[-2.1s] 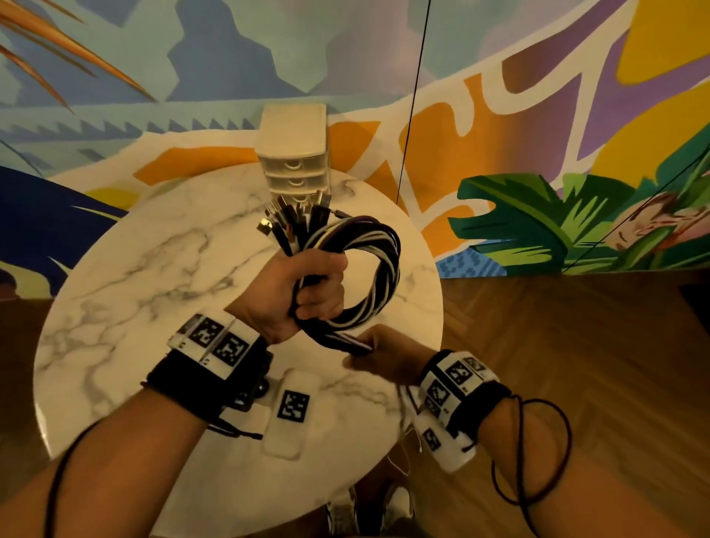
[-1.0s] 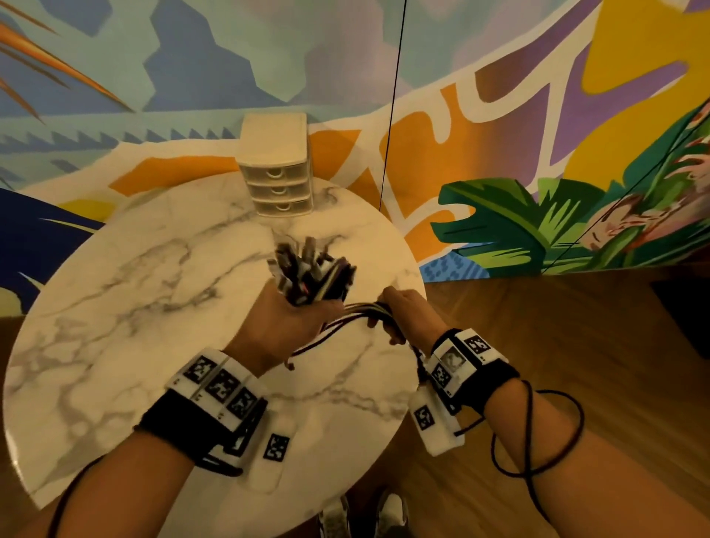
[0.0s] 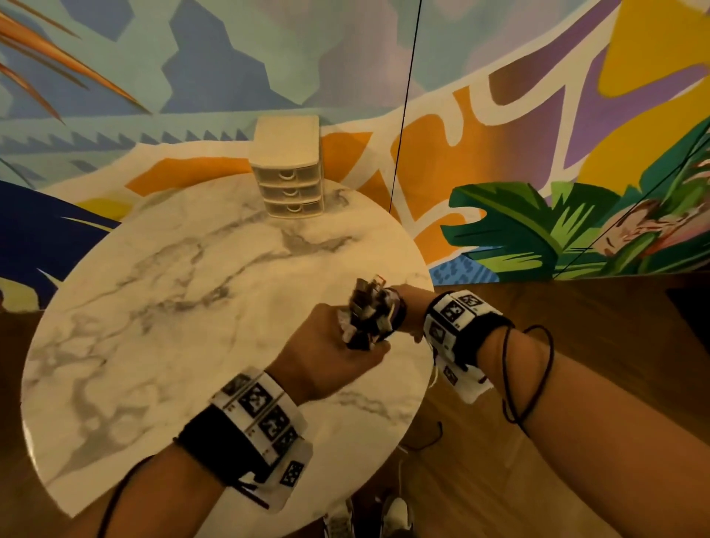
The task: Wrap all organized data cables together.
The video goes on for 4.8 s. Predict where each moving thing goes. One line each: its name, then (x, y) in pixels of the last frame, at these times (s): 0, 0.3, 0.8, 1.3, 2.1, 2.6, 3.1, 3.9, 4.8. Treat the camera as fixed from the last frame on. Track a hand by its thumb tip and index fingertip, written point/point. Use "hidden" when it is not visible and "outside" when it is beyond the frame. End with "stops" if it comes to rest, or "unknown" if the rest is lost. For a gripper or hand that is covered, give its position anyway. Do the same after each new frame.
bundle of black and white data cables: (372, 313) (373, 310) (354, 298) (330, 295) (316, 289) (311, 287) (301, 279) (318, 289) (315, 312)
left hand: (385, 341)/(384, 347) (385, 331)/(394, 313) (377, 313)/(367, 291) (348, 311)/(358, 290) (331, 294)/(341, 280) (327, 292)/(335, 270) (313, 282)/(316, 271) (318, 291)/(321, 284) (314, 307)/(319, 295)
right hand: (385, 321)/(389, 324) (369, 302)/(362, 315) (377, 282)/(355, 292) (367, 285)/(365, 282) (326, 310)/(334, 317) (327, 310)/(320, 310) (316, 304)/(350, 265) (312, 319)/(348, 263) (344, 287)/(336, 274)

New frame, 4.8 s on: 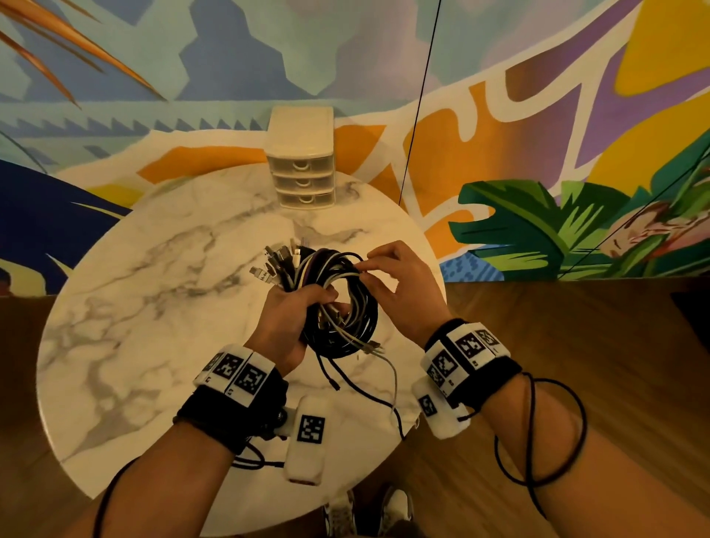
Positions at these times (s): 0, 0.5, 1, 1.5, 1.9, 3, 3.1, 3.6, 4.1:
bundle of black and white data cables: (333, 298) (338, 268) (348, 308) (357, 306) (338, 276) (372, 306) (368, 312) (339, 261) (344, 279)
left hand: (332, 293)/(338, 282) (334, 277)/(341, 263) (348, 341)/(356, 333) (353, 320)/(380, 290) (362, 281)/(363, 292) (374, 337)/(394, 306) (366, 338)/(380, 312) (366, 272)/(358, 284) (360, 263)/(359, 282)
right hand: (362, 275)/(354, 262) (323, 373)/(335, 390) (386, 326)/(399, 322) (385, 282)/(400, 288) (370, 265)/(373, 297) (401, 299)/(416, 314) (392, 283)/(426, 299) (377, 265)/(380, 295) (341, 322)/(341, 360)

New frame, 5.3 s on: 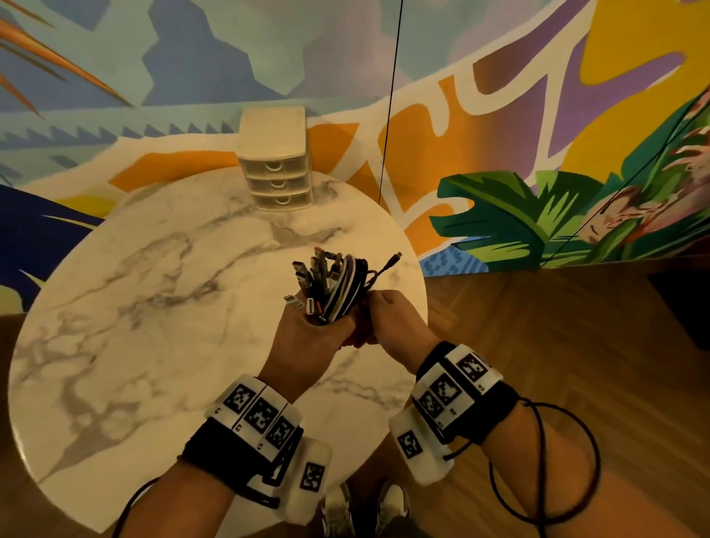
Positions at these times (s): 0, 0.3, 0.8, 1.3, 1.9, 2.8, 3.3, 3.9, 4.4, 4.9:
bundle of black and white data cables: (334, 291) (321, 302) (331, 303) (339, 297) (361, 293) (375, 281) (315, 247) (262, 242) (255, 246) (259, 250)
left hand: (352, 307)/(359, 291) (330, 314)/(339, 307) (325, 300)/(303, 311) (332, 283)/(338, 281) (359, 285)/(362, 278) (373, 279)/(377, 278) (310, 245)/(315, 238) (268, 242)/(271, 234) (261, 246)/(260, 236) (260, 248)/(260, 240)
right hand: (367, 296)/(349, 322) (349, 304)/(339, 330) (346, 278)/(343, 280) (348, 278)/(349, 270) (368, 279)/(368, 270) (382, 261)/(384, 255) (386, 226)/(373, 246) (280, 220)/(271, 203) (278, 243)/(263, 227) (270, 225)/(292, 202)

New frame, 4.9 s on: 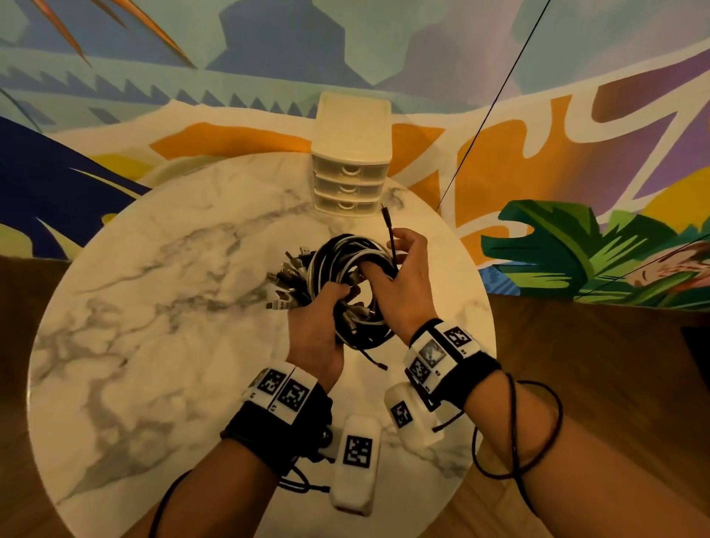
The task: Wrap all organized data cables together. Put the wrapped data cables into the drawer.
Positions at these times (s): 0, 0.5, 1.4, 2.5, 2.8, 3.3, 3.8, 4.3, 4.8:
bundle of black and white data cables: (345, 288) (338, 287) (329, 286) (285, 233) (277, 234) (316, 223) (339, 224) (353, 249) (359, 254)
small translucent plastic drawer: (346, 205) (346, 205) (346, 205) (346, 205) (346, 207) (349, 238) stops
left hand: (349, 288)/(349, 278) (337, 287)/(337, 274) (330, 286)/(333, 271) (281, 234)/(289, 226) (275, 234)/(280, 223) (312, 221)/(317, 215) (333, 224)/(338, 217) (351, 246)/(354, 245) (362, 239)/(346, 237)
right hand: (363, 261)/(390, 234) (405, 247)/(406, 251) (370, 272)/(388, 247) (349, 243)/(350, 215) (342, 232)/(345, 202) (340, 300)/(342, 270) (380, 253)/(354, 262) (390, 249)/(386, 252) (381, 243)/(383, 232)

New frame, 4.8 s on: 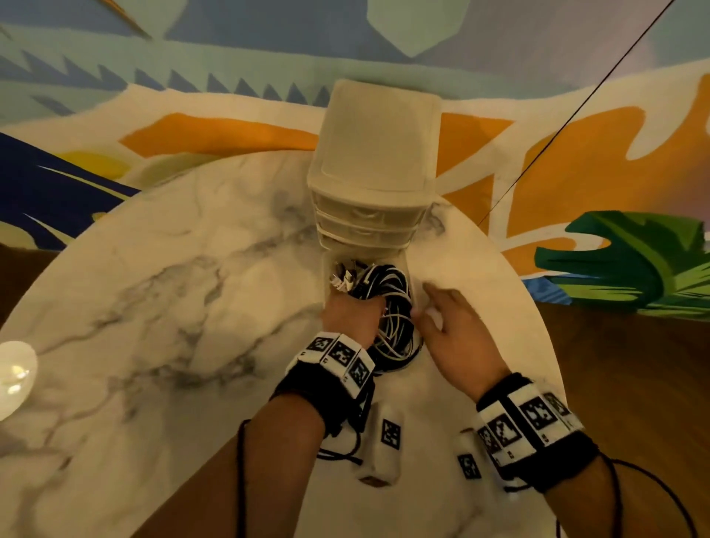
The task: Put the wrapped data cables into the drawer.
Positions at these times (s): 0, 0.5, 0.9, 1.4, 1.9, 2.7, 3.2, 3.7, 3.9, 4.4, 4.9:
bundle of black and white data cables: (380, 311) (378, 321) (384, 322) (385, 316) (370, 308) (366, 279) (364, 272) (367, 273) (369, 272) (376, 269) (370, 268)
small translucent plastic drawer: (368, 305) (368, 305) (368, 305) (368, 305) (368, 305) (360, 281) stops
left hand: (385, 294)/(364, 282) (374, 304)/(355, 276) (393, 302)/(341, 261) (377, 299)/(346, 265) (354, 282)/(342, 250) (350, 279)/(348, 242) (369, 292)/(355, 247) (376, 297)/(368, 250) (375, 299)/(368, 248) (373, 297)/(373, 246) (376, 291)/(361, 241)
right hand: (413, 307)/(416, 283) (341, 283)/(331, 265) (351, 272)/(349, 265) (397, 293)/(398, 255) (349, 364)/(381, 308) (335, 335)/(373, 270) (348, 334)/(367, 254) (351, 342)/(363, 256) stops

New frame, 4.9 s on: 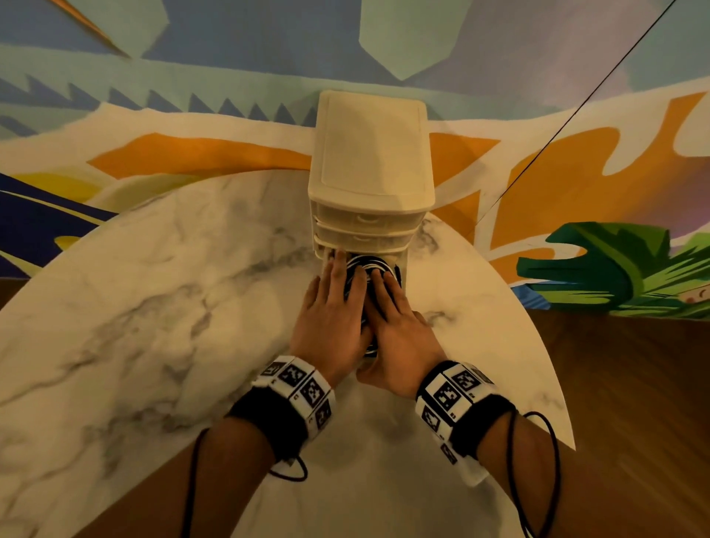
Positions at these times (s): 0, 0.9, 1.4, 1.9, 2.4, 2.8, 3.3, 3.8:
bundle of black and white data cables: (368, 291) (358, 293) (352, 291) (360, 279) (361, 279) (362, 275) (362, 271) (367, 262)
small translucent plastic drawer: (364, 304) (357, 300) (354, 295) (357, 285) (359, 283) (356, 282) (356, 280) (362, 267)
left hand: (375, 315)/(358, 264) (363, 302)/(345, 250) (357, 307)/(335, 259) (372, 304)/(356, 259) (368, 308)/(351, 263) (370, 313)/(352, 274) (340, 300)/(347, 263) (344, 286)/(342, 256)
right hand: (353, 370)/(361, 279) (346, 366)/(358, 279) (351, 359)/(355, 278) (341, 331)/(360, 264) (361, 312)/(368, 262) (363, 310)/(369, 269) (368, 308)/(380, 271) (377, 287)/(379, 277)

